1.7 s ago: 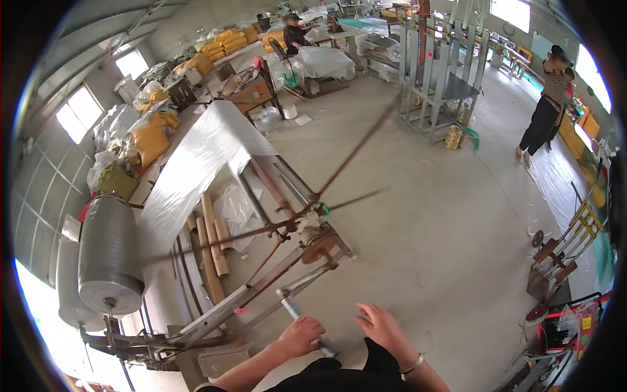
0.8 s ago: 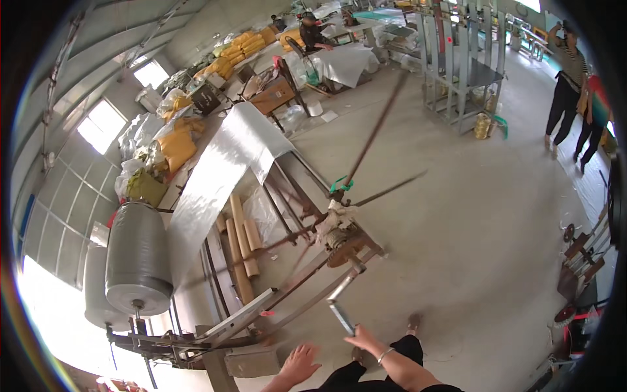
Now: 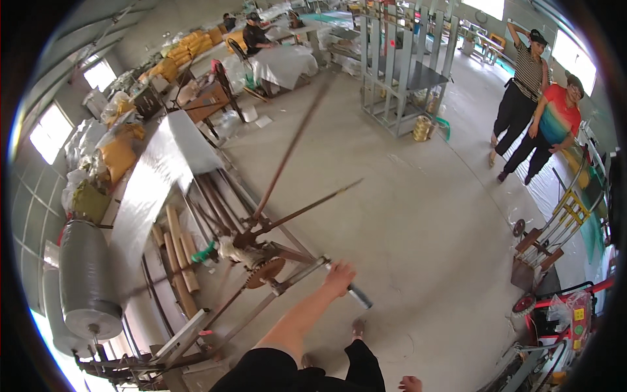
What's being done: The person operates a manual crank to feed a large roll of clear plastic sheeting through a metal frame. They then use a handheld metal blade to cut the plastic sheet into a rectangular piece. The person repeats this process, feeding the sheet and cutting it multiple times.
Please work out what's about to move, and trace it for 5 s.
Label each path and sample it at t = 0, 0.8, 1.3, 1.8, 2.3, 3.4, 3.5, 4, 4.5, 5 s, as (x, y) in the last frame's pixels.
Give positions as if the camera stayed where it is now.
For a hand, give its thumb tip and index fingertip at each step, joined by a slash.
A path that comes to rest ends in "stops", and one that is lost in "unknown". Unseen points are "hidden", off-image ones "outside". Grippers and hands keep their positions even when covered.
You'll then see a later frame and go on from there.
metal crank handle: (353, 290) (274, 306) (315, 306) (266, 354) (352, 291) (339, 267) (343, 264) (324, 296) (315, 298) (305, 300)
spoked metal winding reel: (220, 211) (209, 212) (222, 205) (208, 214) (219, 211) (215, 204) (221, 202) (222, 196) (203, 203) (216, 196)
left hand: (343, 289)/(353, 275) (256, 353)/(250, 341) outside/(256, 377) (269, 346)/(270, 329) (342, 291)/(351, 279) (287, 356)/(283, 330) (270, 346)/(259, 321) (171, 237)/(168, 237) (173, 201)/(169, 199) (182, 222)/(177, 221)
right hand: (404, 376)/(403, 376) (310, 321)/(313, 300) (322, 320)/(334, 309) (298, 364)/(299, 359) (407, 351)/(404, 351) (354, 275)/(360, 257) (357, 274)/(361, 262) (326, 310)/(327, 307) (446, 353)/(446, 356) (461, 293)/(458, 298)

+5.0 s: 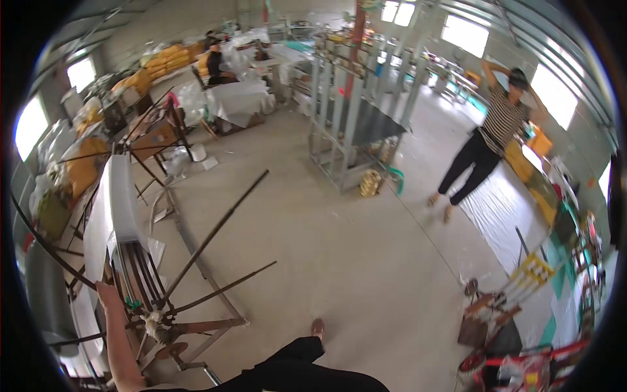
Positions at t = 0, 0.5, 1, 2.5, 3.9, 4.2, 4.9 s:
spoked metal winding reel: (137, 269) (138, 246) (150, 220) (117, 198) (118, 197) (118, 201) (118, 205)
clear plastic sheet: (113, 206) (113, 206) (113, 206) (106, 206) (103, 205) (104, 210) (101, 214)
left hand: (110, 292)/(106, 290) (244, 231)/(234, 237) (239, 238)/(239, 246) (133, 196)/(123, 198) (132, 198)/(120, 204) (115, 198)/(110, 208) (109, 203)/(111, 214)
right hand: (384, 375)/(381, 379) (403, 295)/(403, 298) (380, 193)/(381, 197) (160, 161)/(158, 162) (121, 163)/(124, 164) (127, 165)/(129, 166) (132, 170)/(134, 171)

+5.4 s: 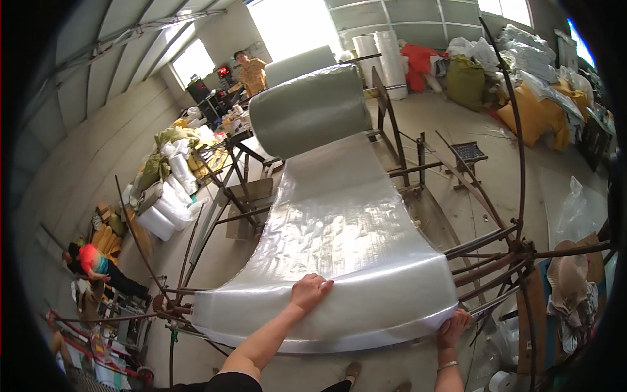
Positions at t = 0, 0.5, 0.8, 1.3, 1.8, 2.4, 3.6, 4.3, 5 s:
spoked metal winding reel: (328, 309) (332, 309) (333, 308) (383, 298) (378, 266) (394, 253) (307, 319) (354, 312) (370, 303)
clear plastic sheet: (331, 255) (334, 263) (337, 264) (361, 279) (333, 252) (320, 287) (311, 288) (349, 278) (359, 267)
metal cleaver: hidden hidden hidden hidden (428, 313) (424, 323) (480, 385) (478, 335) (480, 330)
left hand: (331, 283)/(325, 285) (330, 279)/(322, 287) (329, 277)/(321, 286) (304, 270)/(300, 279) (303, 261)/(296, 272) (304, 266)/(295, 276) (336, 278)/(329, 286) (330, 291)/(323, 276) (453, 304)/(453, 283)
right hand: (446, 318)/(449, 315) (448, 320)/(452, 314) (447, 319)/(451, 313) (459, 340)/(468, 335) (410, 346)/(417, 344) (416, 330)/(414, 334) (486, 354)/(482, 362) (485, 354)/(487, 356) (491, 349)/(494, 350)

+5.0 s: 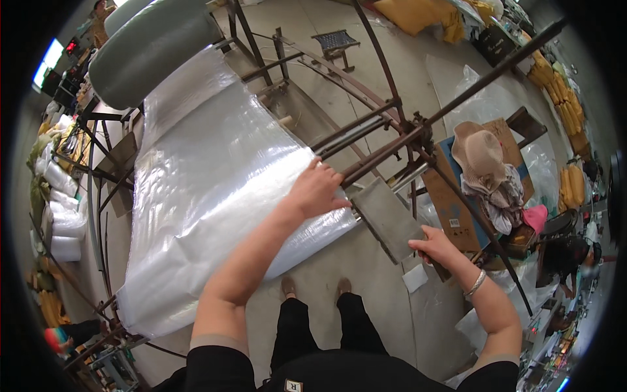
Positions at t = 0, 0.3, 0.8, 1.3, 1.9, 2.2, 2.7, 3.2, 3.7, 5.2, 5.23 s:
spoked metal winding reel: (250, 230) (257, 232) (255, 226) (253, 230) (245, 235) (254, 229) (264, 232) (240, 232) (223, 254) (245, 238) (244, 239)
clear plastic sheet: (220, 196) (232, 196) (228, 194) (231, 198) (225, 202) (227, 199) (250, 190) (220, 188) (206, 202) (230, 207) (231, 208)
metal cleaver: (390, 222) (384, 228) (379, 224) (379, 229) (371, 232) (376, 235) (363, 233) (369, 233) (385, 230) (370, 246) (371, 245)
left hand: (345, 204)/(338, 180) (345, 196)/(328, 193) (347, 193)/(328, 194) (347, 193)/(329, 193) (349, 190)/(332, 191) (348, 190)/(329, 190) (339, 188)/(325, 188) (343, 181)/(329, 184) (348, 177)/(338, 179) (355, 201)/(344, 210) (355, 200)/(344, 209)
right hand: (411, 243)/(415, 243) (408, 246)/(412, 246) (397, 243)/(403, 245) (396, 242)/(399, 241) (387, 241)/(391, 241) (394, 245)/(397, 244) (384, 247)/(386, 247) (390, 244)/(392, 243) (394, 235)/(396, 234) (374, 245)/(379, 246) (376, 247)/(381, 248)

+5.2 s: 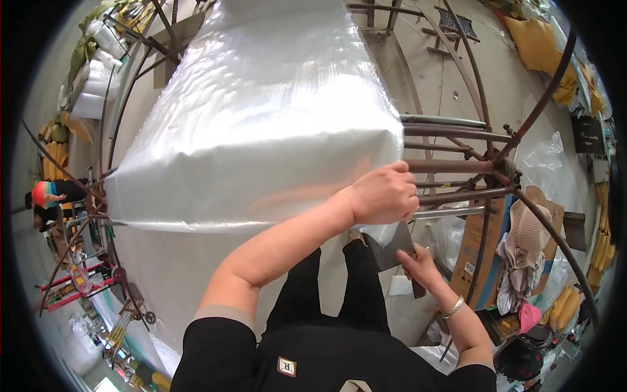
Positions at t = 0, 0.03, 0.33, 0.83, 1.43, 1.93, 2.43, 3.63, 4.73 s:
spoked metal winding reel: (269, 176) (269, 177) (271, 177) (280, 179) (281, 175) (277, 178) (270, 180) (260, 184) (274, 189)
clear plastic sheet: (269, 132) (270, 133) (273, 133) (286, 135) (292, 130) (283, 135) (278, 139) (266, 135) (274, 127)
metal cleaver: (392, 248) (393, 248) (390, 245) (390, 252) (387, 251) (379, 254) (374, 262) (355, 251) (445, 244)
left hand: (413, 205)/(396, 206) (414, 204)/(397, 206) (414, 199)/(397, 203) (412, 196)/(395, 198) (410, 192)/(392, 195) (413, 196)/(396, 198) (412, 195)/(396, 197) (271, 204)/(268, 158) (266, 195)/(266, 152)
right hand: (397, 252)/(400, 255) (398, 255)/(401, 258) (394, 253)/(398, 255) (398, 265)/(398, 266) (397, 272)/(395, 267) (384, 266)/(385, 263) (383, 272)/(386, 268) (356, 257)/(360, 256) (437, 278)/(436, 281)

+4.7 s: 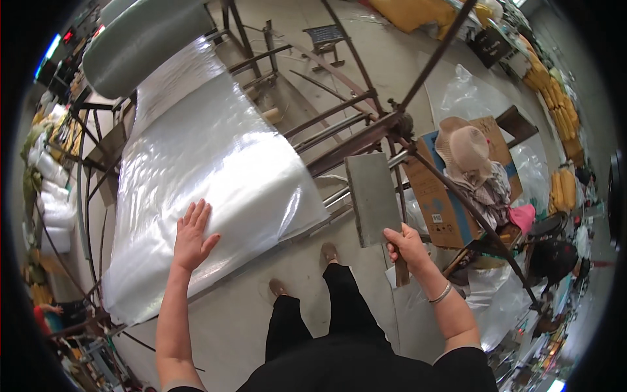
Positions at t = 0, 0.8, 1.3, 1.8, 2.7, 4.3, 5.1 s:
spoked metal winding reel: (225, 230) (225, 232) (213, 226) (214, 226) (216, 226) (209, 234) (206, 235)
clear plastic sheet: (206, 186) (211, 192) (205, 188) (206, 188) (207, 187) (197, 196) (190, 201)
metal cleaver: (374, 202) (350, 222) (316, 250) (311, 246) (349, 219) (314, 259) (285, 269)
left hand: (221, 236)/(208, 207) (221, 243)/(208, 210) (232, 249)/(214, 216) unknown
right hand: (386, 230)/(388, 235) (370, 243)/(367, 242) (329, 256)/(332, 259) (319, 248)/(324, 252) (363, 238)/(364, 243) (324, 265)/(330, 267) (291, 273)/(299, 277)

